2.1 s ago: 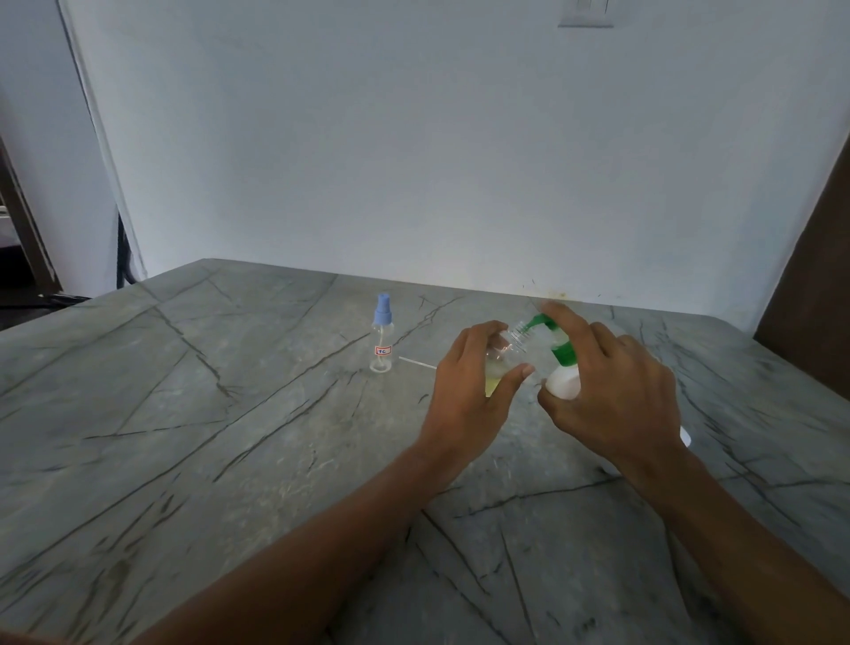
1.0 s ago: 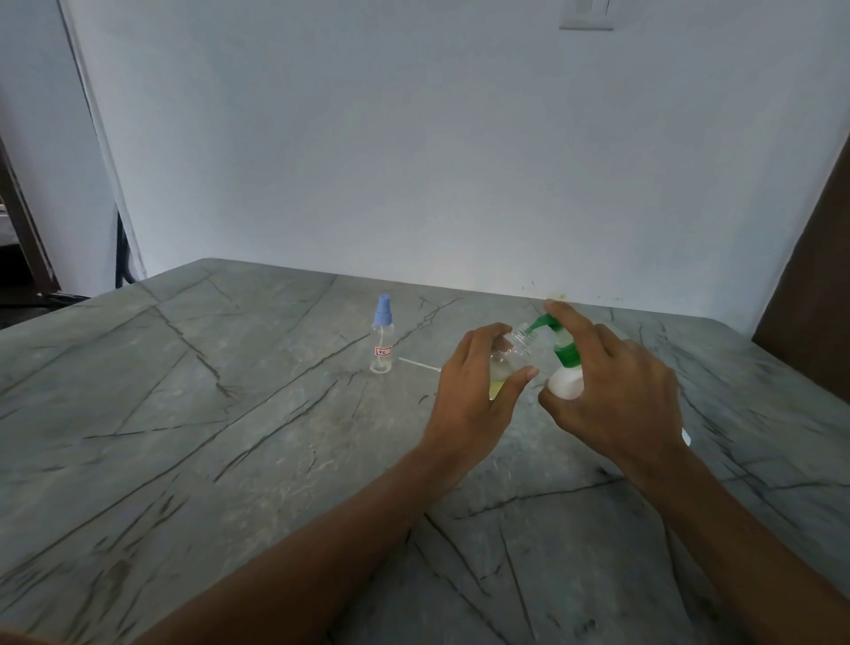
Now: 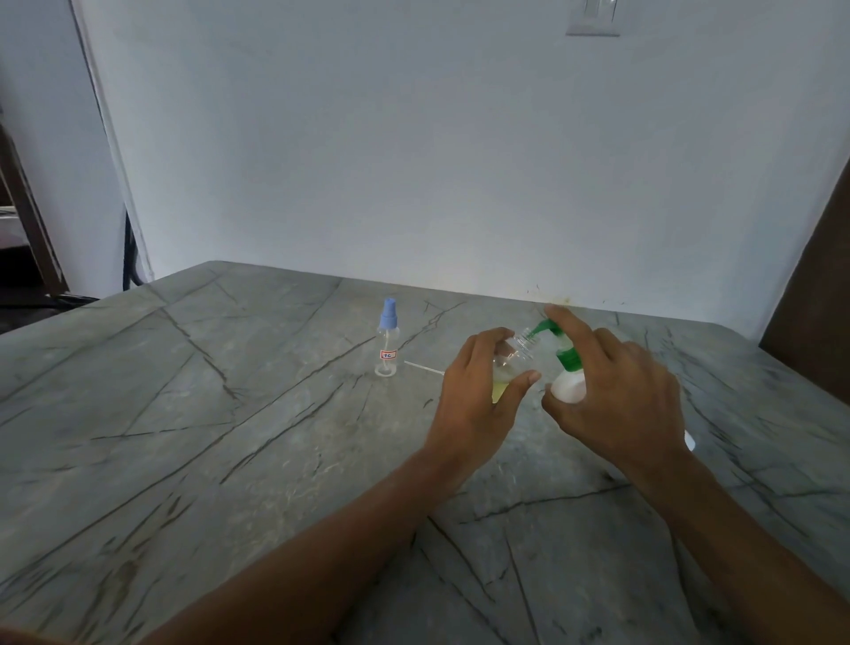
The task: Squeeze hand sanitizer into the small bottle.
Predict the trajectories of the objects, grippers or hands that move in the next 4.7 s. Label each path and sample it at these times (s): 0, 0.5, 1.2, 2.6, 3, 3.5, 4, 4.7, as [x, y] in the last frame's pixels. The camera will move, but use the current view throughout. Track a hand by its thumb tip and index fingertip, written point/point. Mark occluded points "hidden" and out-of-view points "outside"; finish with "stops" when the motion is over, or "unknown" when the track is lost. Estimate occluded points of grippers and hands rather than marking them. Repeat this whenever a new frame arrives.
right hand: [540, 393]/[562, 308] [537, 399]/[564, 324] [540, 393]/[569, 306] [542, 398]/[566, 321] [543, 394]/[567, 323] [554, 410]/[556, 316] [554, 408]/[564, 329] [547, 406]/[561, 315]

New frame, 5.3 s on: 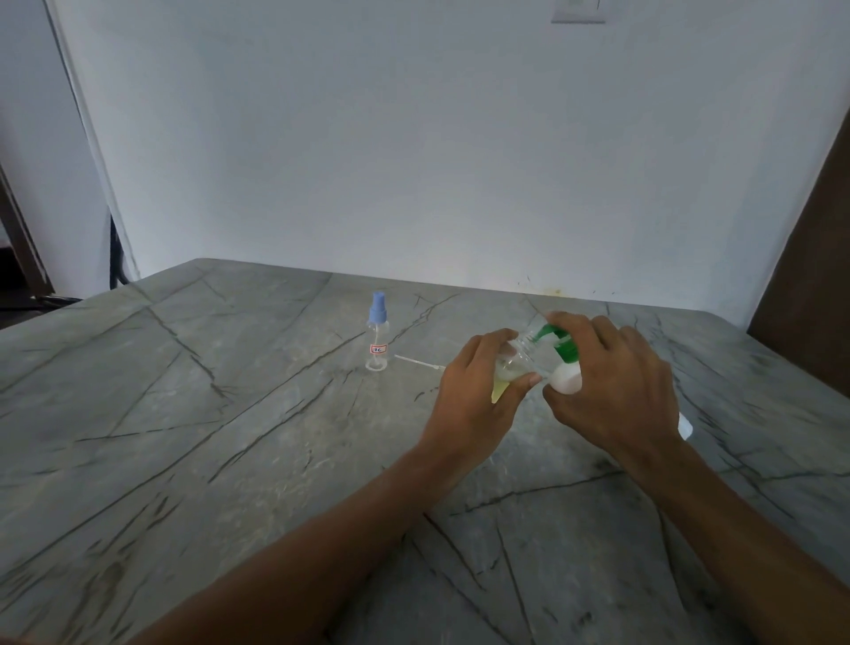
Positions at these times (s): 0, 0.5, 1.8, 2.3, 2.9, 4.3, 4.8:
right hand: [538, 392]/[557, 318] [538, 390]/[556, 301] [540, 389]/[552, 302] [540, 392]/[558, 314] [537, 386]/[555, 298] [540, 387]/[558, 299] [541, 393]/[561, 310]

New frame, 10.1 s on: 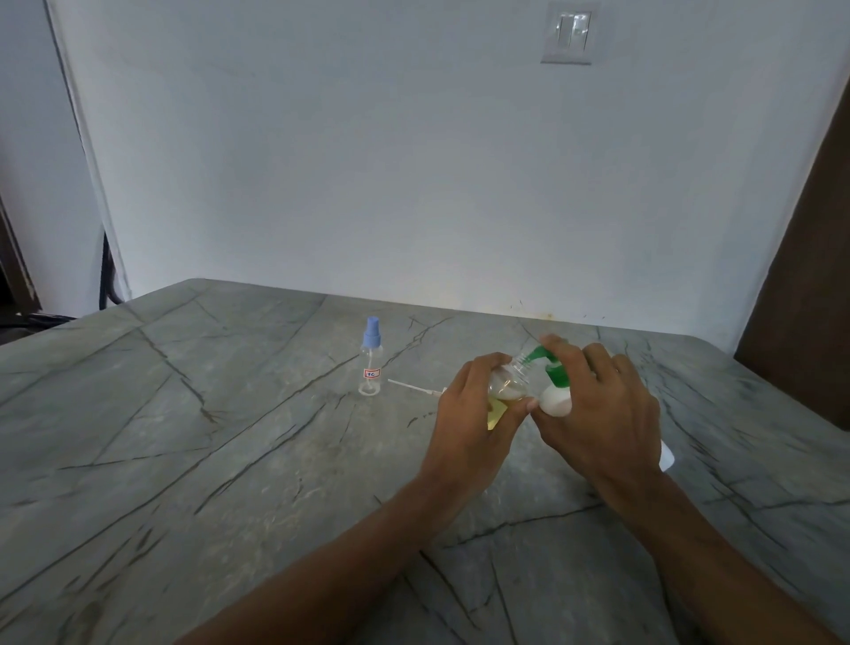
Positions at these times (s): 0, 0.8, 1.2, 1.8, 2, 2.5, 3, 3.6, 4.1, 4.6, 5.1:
left hand: [537, 395]/[509, 357] [533, 394]/[503, 354] [540, 396]/[513, 357] [526, 386]/[497, 348] [529, 389]/[497, 350] [535, 393]/[507, 353] [526, 387]/[495, 347] [534, 394]/[506, 356] [522, 386]/[495, 349] [523, 386]/[495, 352] [531, 396]/[503, 359]
right hand: [525, 408]/[553, 339] [529, 411]/[548, 333] [526, 403]/[554, 341] [526, 406]/[543, 325] [528, 409]/[546, 328] [523, 402]/[549, 337] [526, 408]/[544, 325] [522, 404]/[549, 338] [519, 413]/[537, 323] [526, 422]/[539, 332] [527, 415]/[541, 340]

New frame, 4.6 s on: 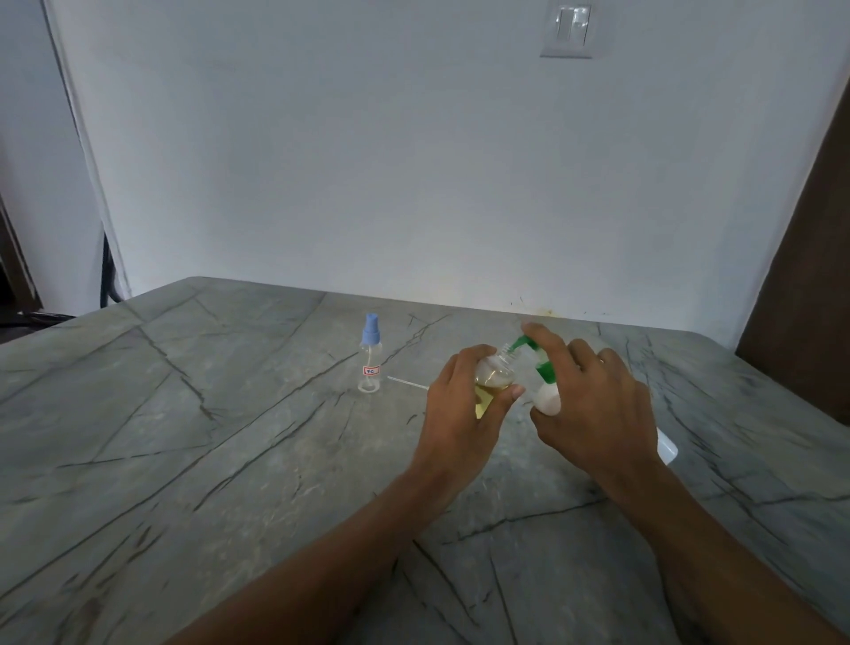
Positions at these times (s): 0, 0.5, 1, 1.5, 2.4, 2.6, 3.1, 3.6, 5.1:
left hand: [522, 382]/[494, 348] [530, 392]/[502, 355] [525, 387]/[497, 351] [537, 392]/[509, 356] [530, 385]/[501, 350] [536, 389]/[507, 354] [525, 383]/[497, 349] [524, 381]/[495, 340] [535, 389]/[506, 352]

